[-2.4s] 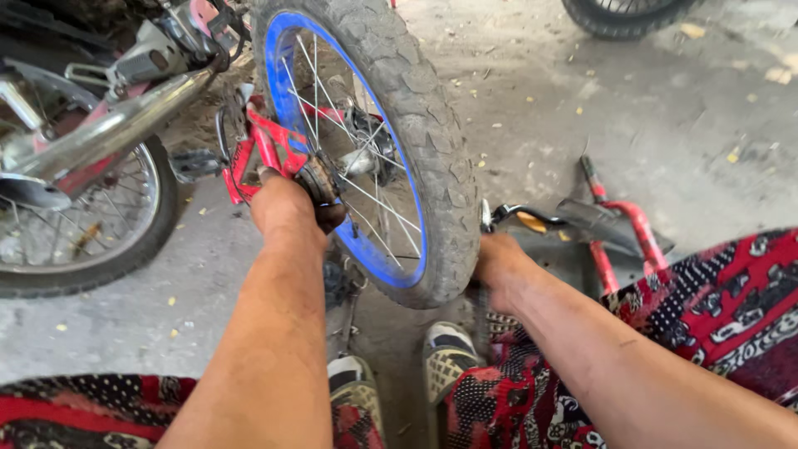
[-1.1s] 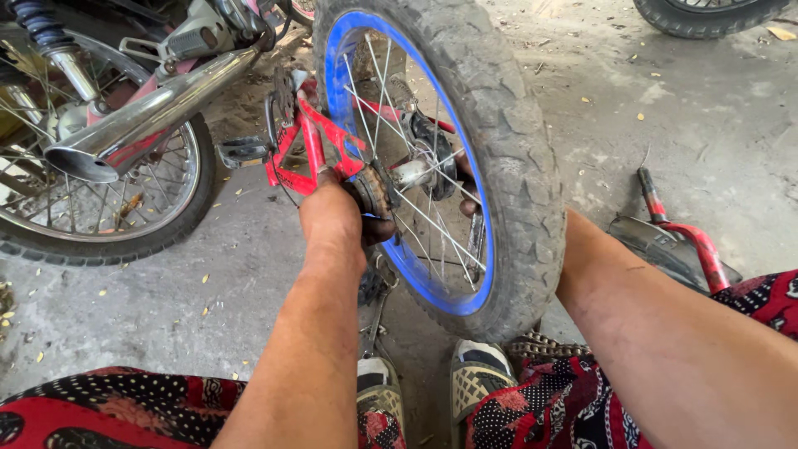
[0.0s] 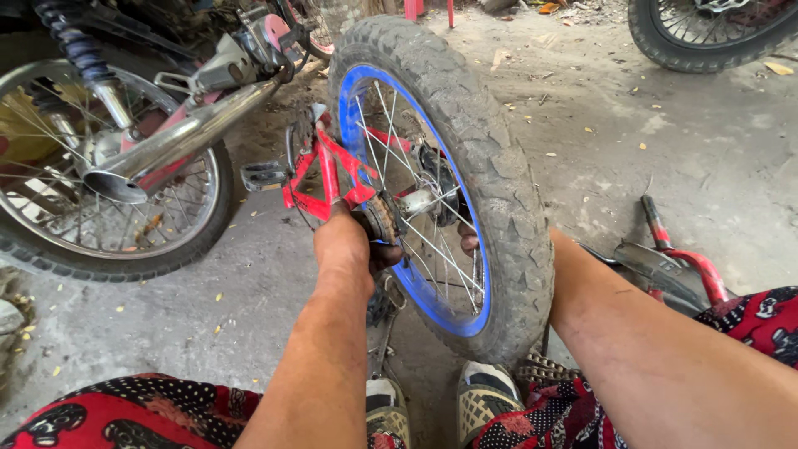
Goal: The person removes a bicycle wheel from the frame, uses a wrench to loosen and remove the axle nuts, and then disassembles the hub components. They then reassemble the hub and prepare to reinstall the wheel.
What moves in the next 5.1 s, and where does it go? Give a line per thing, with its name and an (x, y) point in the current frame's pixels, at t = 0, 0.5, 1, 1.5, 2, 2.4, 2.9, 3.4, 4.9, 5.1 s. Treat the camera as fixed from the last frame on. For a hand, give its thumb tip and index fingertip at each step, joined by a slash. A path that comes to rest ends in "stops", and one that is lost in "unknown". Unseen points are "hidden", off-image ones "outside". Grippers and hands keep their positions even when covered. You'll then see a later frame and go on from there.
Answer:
small bicycle wheel with blue rim: (436, 197) (291, 216) (200, 271) (180, 262) (142, 270) (137, 275) (139, 280) (133, 288) (137, 279) (137, 276)
red bicycle frame: (330, 168) (327, 144) (258, 172) (243, 176) (213, 180) (242, 171) stops
adjustable steel wrench: (478, 264) (402, 253) (334, 283) (306, 268) (300, 258) (305, 279) (307, 282) (305, 290) (300, 296) (303, 310)
left hand: (339, 198)/(366, 217) (226, 218)/(275, 220) (106, 246)/(152, 250) (138, 220)/(93, 221) (166, 233)/(204, 226) (140, 208)/(151, 204) (146, 222)/(136, 211) (153, 235)/(136, 216) (124, 228)/(139, 215) (129, 228)/(138, 217)
right hand: (487, 190)/(480, 200) (373, 196)/(378, 208) (288, 220)/(302, 240) (259, 199)/(259, 211) (246, 224)/(267, 228) (254, 215)/(272, 233) (254, 226)/(272, 245) (254, 236)/(270, 248) (250, 240)/(262, 248) (252, 233)/(265, 249)

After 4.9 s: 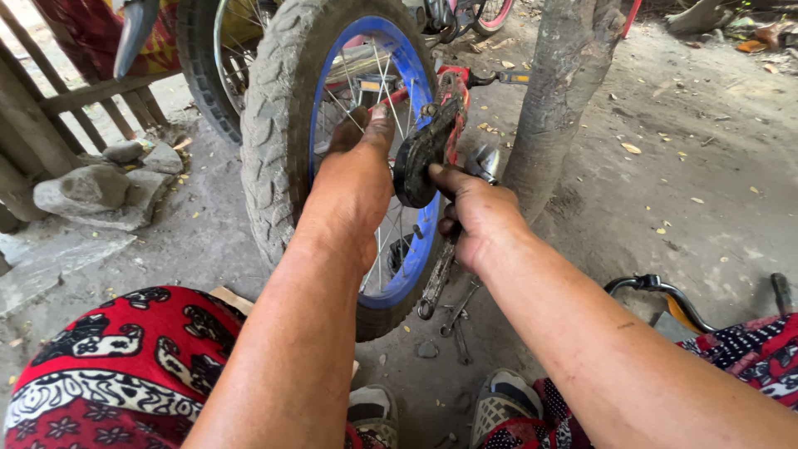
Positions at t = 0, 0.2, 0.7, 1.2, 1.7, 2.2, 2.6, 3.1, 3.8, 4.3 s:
left hand: (384, 112)/(372, 110) (388, 113)/(371, 112) (391, 109)/(365, 110) (391, 110)/(365, 108) (399, 106)/(366, 107) (398, 111)/(369, 109) (398, 106)/(362, 112) (399, 107)/(367, 112) (399, 111)/(368, 109) (403, 113)/(364, 111)

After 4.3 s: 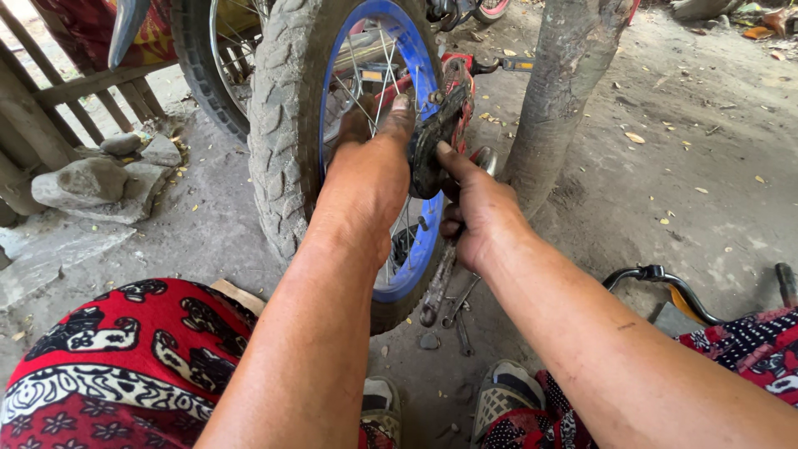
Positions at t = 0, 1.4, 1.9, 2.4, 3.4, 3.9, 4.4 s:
right hand: (441, 149)/(444, 167) (443, 153)/(446, 165) (443, 155)/(447, 167) (446, 149)/(452, 168) (447, 150)/(449, 164) (442, 156)/(450, 161) (441, 159)/(454, 153)

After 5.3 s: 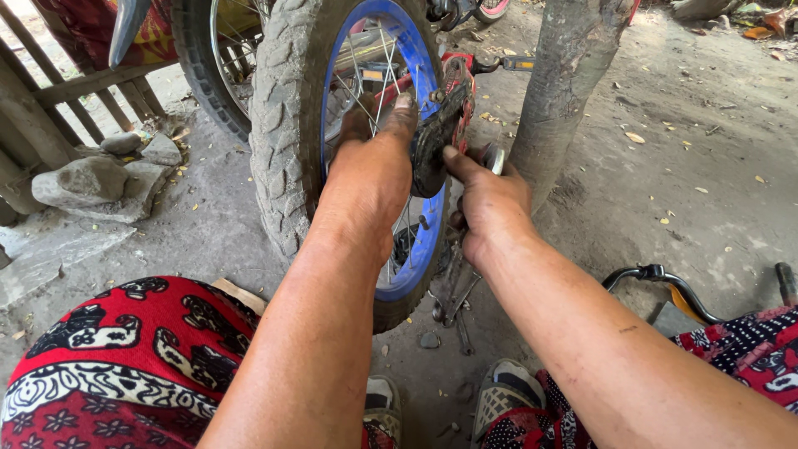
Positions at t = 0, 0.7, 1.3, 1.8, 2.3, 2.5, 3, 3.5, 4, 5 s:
small bicycle wheel with blue rim: (355, 150) (353, 147) (351, 149) (343, 157) (333, 179) (330, 190) (316, 214) (324, 204) (348, 252) (403, 242)
red bicycle frame: (458, 91) (455, 88) (456, 92) (444, 97) (432, 102) (411, 108) (383, 121) (396, 120) (401, 118) (528, 106)
adjustable steel wrench: (466, 231) (448, 257) (434, 260) (430, 263) (434, 261) (434, 256) (414, 257) (424, 250) (448, 248) (549, 235)
left hand: (409, 100)/(369, 101) (398, 106)/(371, 96) (382, 122)/(362, 94) (354, 128)/(361, 127) (335, 146)/(330, 144) (335, 167)/(332, 161) (322, 163)/(335, 179) (339, 173)/(332, 162) (355, 207)/(345, 204) (457, 197)/(419, 195)
right hand: (448, 152)/(461, 152) (449, 172)/(447, 193) (446, 168)/(442, 198) (448, 162)/(443, 190) (458, 161)/(453, 194) (452, 164)/(452, 201) (439, 174)/(441, 210) (453, 165)/(456, 202) (456, 157)/(457, 187) (608, 167)/(602, 188)

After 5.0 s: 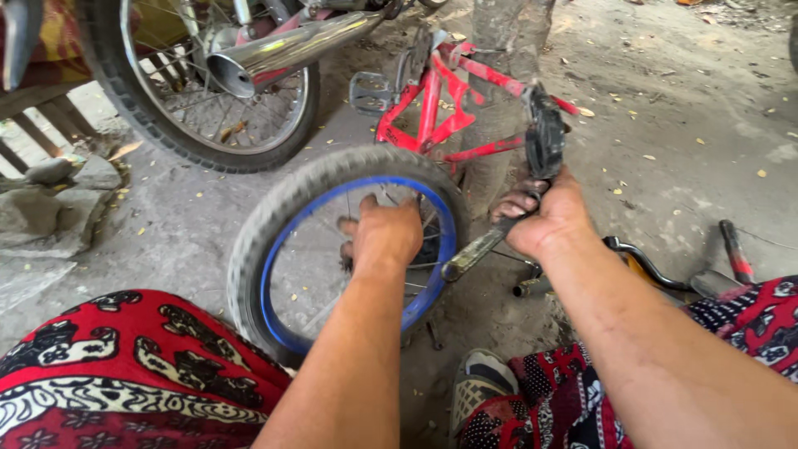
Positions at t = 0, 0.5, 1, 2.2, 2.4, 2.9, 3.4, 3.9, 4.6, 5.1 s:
small bicycle wheel with blue rim: (352, 256) (366, 248) (360, 265) (360, 265) (360, 265) (360, 265) (360, 265) (366, 258) (289, 248) (279, 271)
adjustable steel wrench: (499, 233) (501, 251) (507, 252) (459, 296) (449, 301) (464, 325) (478, 324) (480, 326) (383, 291) (375, 316)
left hand: (404, 203)/(368, 204) (440, 219)/(405, 205) (477, 160)/(433, 133) (453, 255)/(456, 251) (445, 265)/(440, 265) (436, 276)/(430, 283) (439, 272)/(428, 280) (448, 273)/(414, 269) (278, 216)/(286, 236) (266, 227)/(285, 245)
right hand: (548, 161)/(544, 183) (548, 173)/(544, 194) (548, 171)/(541, 191) (484, 223)/(459, 243) (469, 235)/(453, 247) (445, 275)/(440, 283) (459, 275)/(457, 281) (476, 276)/(474, 280) (362, 242)/(359, 247) (346, 267)/(349, 278)

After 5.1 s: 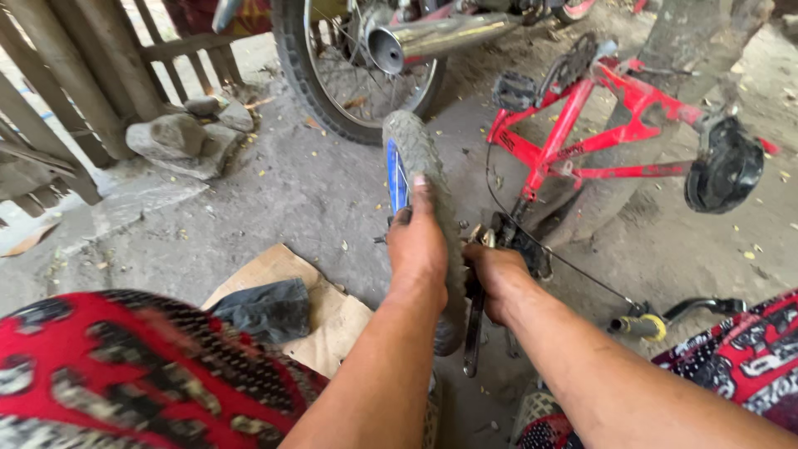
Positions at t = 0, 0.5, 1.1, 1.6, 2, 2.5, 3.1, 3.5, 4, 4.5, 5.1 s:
small bicycle wheel with blue rim: (418, 227) (432, 212) (437, 207) (432, 213) (445, 217) (466, 237) (502, 261) stops
adjustable steel wrench: (478, 299) (483, 272) (477, 254) (487, 249) (512, 234) (575, 176) (531, 284) (530, 270) (524, 272) (526, 277) (490, 341)
left hand: (419, 181)/(415, 206) (440, 187)/(414, 173) (462, 209)/(455, 184) (430, 187)/(440, 187) (373, 239)/(385, 235) (435, 240)/(436, 264) (483, 268)/(483, 274) (491, 274)/(487, 274) (488, 274)/(485, 276) (487, 278)/(481, 273) (446, 299)/(445, 294)
right hand: (459, 243)/(459, 255) (482, 209)/(474, 221) (469, 188)/(468, 201) (465, 178)/(456, 193) (474, 195)/(477, 185) (550, 178)/(574, 164) (514, 284)/(526, 276) (509, 269)/(521, 265) (503, 265)/(513, 265) (507, 277)/(521, 266) (470, 286)/(475, 300)

